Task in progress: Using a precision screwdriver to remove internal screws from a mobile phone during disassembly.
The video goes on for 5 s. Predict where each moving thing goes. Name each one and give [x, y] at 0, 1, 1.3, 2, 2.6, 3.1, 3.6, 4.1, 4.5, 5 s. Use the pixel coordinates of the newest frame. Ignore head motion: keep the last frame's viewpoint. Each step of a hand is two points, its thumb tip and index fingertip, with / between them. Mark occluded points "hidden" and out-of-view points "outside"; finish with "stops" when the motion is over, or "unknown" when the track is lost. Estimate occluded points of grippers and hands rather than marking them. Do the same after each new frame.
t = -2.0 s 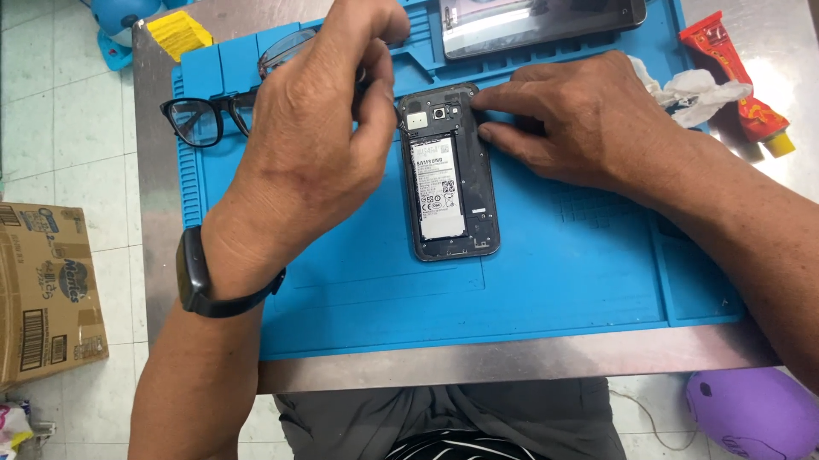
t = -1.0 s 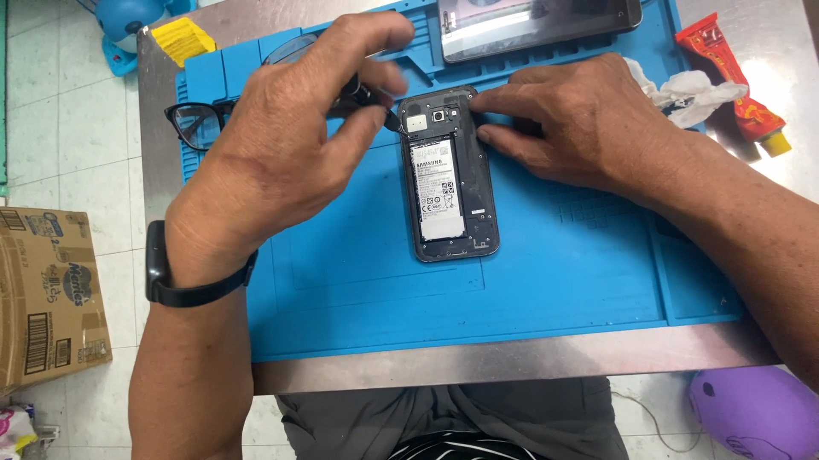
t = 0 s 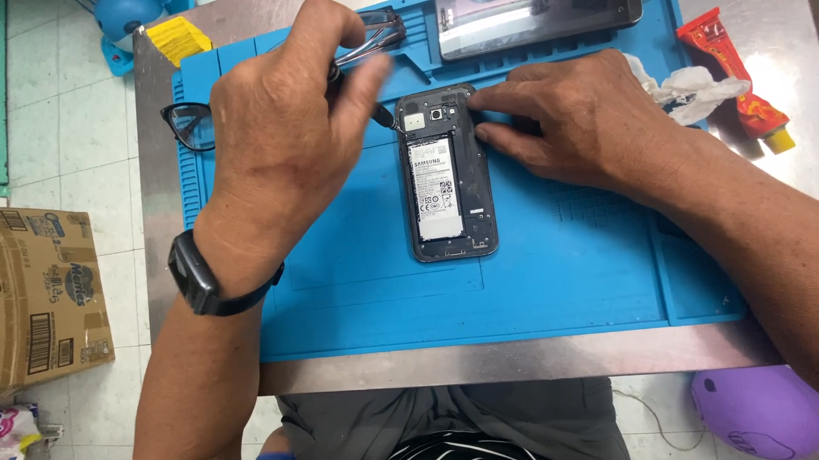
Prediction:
black precision screwdriver: [338, 84] [359, 86] [355, 83] [339, 84] [338, 86] [347, 90] [361, 92] [350, 99] [348, 97] [338, 93]
left hand: [386, 58]/[350, 51] [376, 95]/[391, 37] [390, 91]/[385, 23] [392, 67]/[362, 55] [384, 58]/[358, 57] [364, 68]/[379, 41] [391, 110]/[402, 7] [323, 105]/[364, 64] [388, 94]/[386, 54] [390, 79]/[347, 66]

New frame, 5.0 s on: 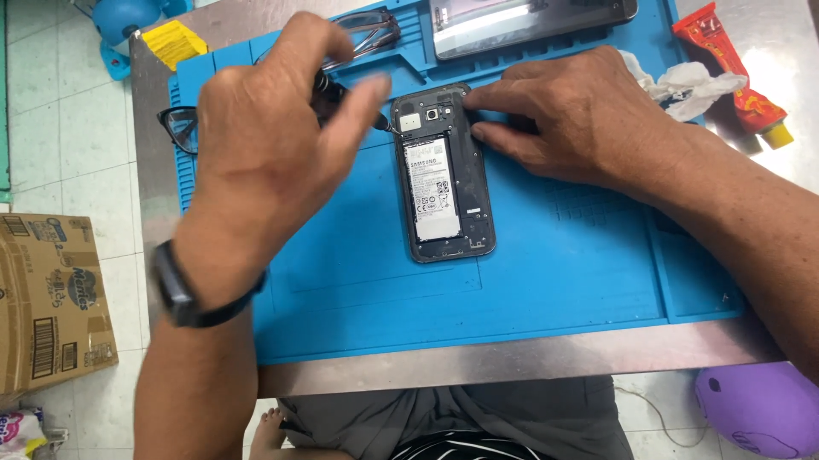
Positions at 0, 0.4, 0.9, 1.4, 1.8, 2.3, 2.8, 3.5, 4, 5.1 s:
black precision screwdriver: [333, 93] [327, 88] [343, 93] [340, 87] [351, 93] [336, 210] [352, 227] [352, 231] [349, 230] [389, 246]
left hand: [385, 79]/[341, 66] [369, 72]/[347, 77] [363, 104]/[378, 61] [392, 80]/[354, 33] [371, 99]/[384, 51] [371, 212]/[364, 152] [385, 228]/[393, 185] [383, 234]/[394, 197] [380, 230]/[391, 197] [392, 257]/[422, 214]

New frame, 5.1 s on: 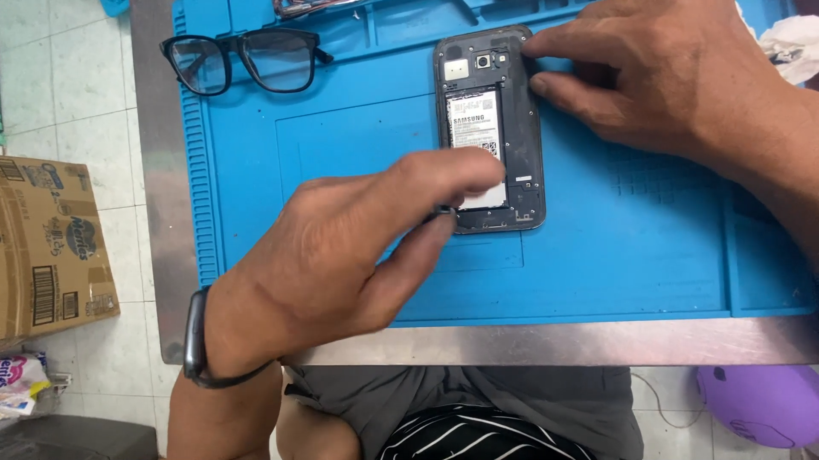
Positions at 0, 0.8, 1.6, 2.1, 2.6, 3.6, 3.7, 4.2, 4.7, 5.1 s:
black precision screwdriver: [439, 211] hidden hidden hidden hidden [445, 208] [441, 207] [420, 203] [399, 198] [406, 200]
left hand: [438, 224]/[485, 173] [471, 184]/[470, 162] [443, 225]/[517, 210] [482, 199]/[459, 154] [453, 185]/[476, 180] [505, 240]/[481, 133] [489, 232]/[497, 155] [462, 225]/[494, 185] [443, 181]/[438, 150] [453, 190]/[472, 173]

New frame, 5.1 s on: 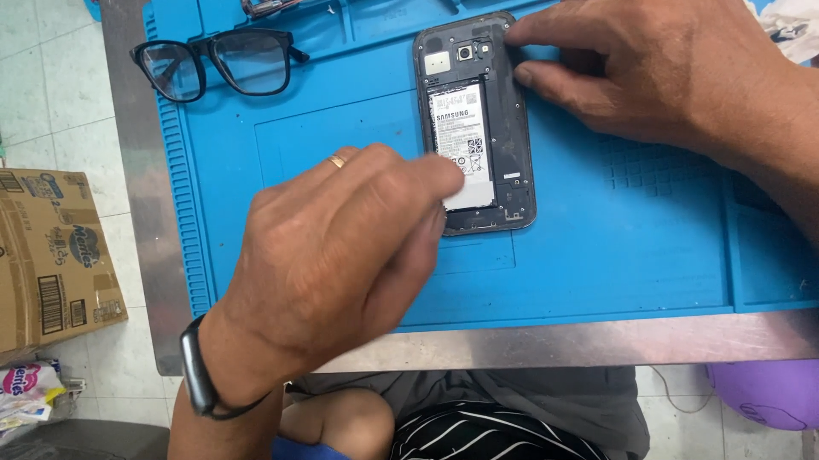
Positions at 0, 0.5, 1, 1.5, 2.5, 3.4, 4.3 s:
black precision screwdriver: [382, 211] [391, 212] [400, 213] [409, 217] hidden [396, 206] [379, 214]
left hand: [430, 201]/[449, 182] [425, 248]/[481, 229] [447, 205]/[431, 135] [457, 253]/[450, 158] [434, 221]/[479, 196] [434, 217]/[438, 144] [443, 187]/[419, 153]

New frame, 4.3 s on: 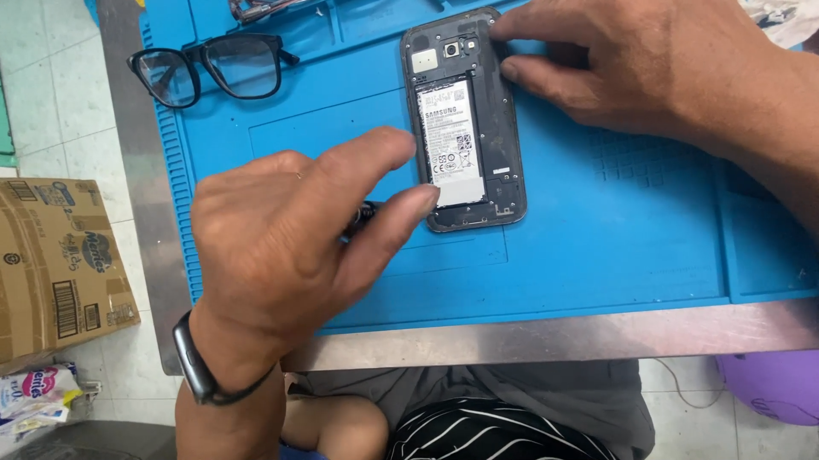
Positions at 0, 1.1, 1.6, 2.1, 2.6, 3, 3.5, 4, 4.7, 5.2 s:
black precision screwdriver: [363, 213] [417, 218] [402, 214] [386, 209] [404, 213] [420, 216] [377, 216] hidden hidden [412, 219]
left hand: [426, 185]/[402, 152] [448, 225]/[440, 176] [419, 223]/[424, 157] [434, 211]/[416, 135] [431, 205]/[423, 160] [445, 227]/[435, 185] [408, 183]/[409, 167] [423, 204]/[430, 180] [439, 224]/[444, 183] [415, 245]/[432, 169]

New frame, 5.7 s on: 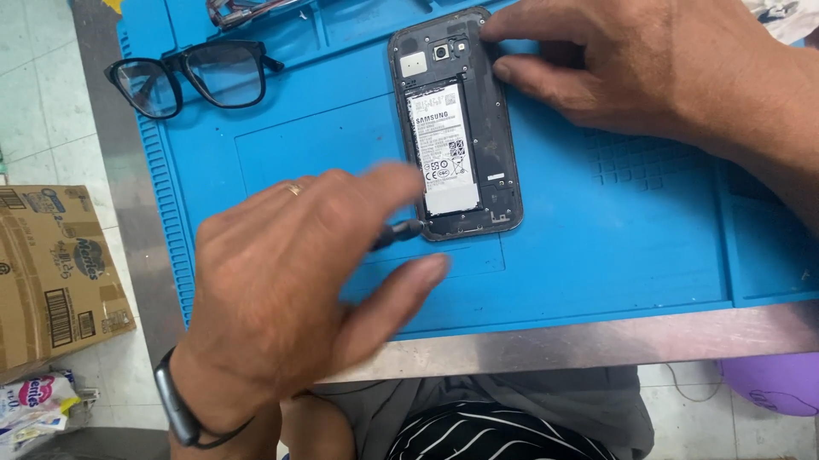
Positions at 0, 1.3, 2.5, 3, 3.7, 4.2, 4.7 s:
black precision screwdriver: [386, 236] hidden [370, 253] [356, 222] [356, 246] [365, 243] [384, 243]
left hand: [440, 254]/[415, 186] [400, 255]/[431, 207] [415, 239]/[427, 222] [407, 230]/[367, 195] [404, 220]/[389, 235] [401, 227]/[405, 207] [433, 237]/[414, 191]
right hand: [512, 70]/[493, 18] [509, 74]/[493, 27] stops

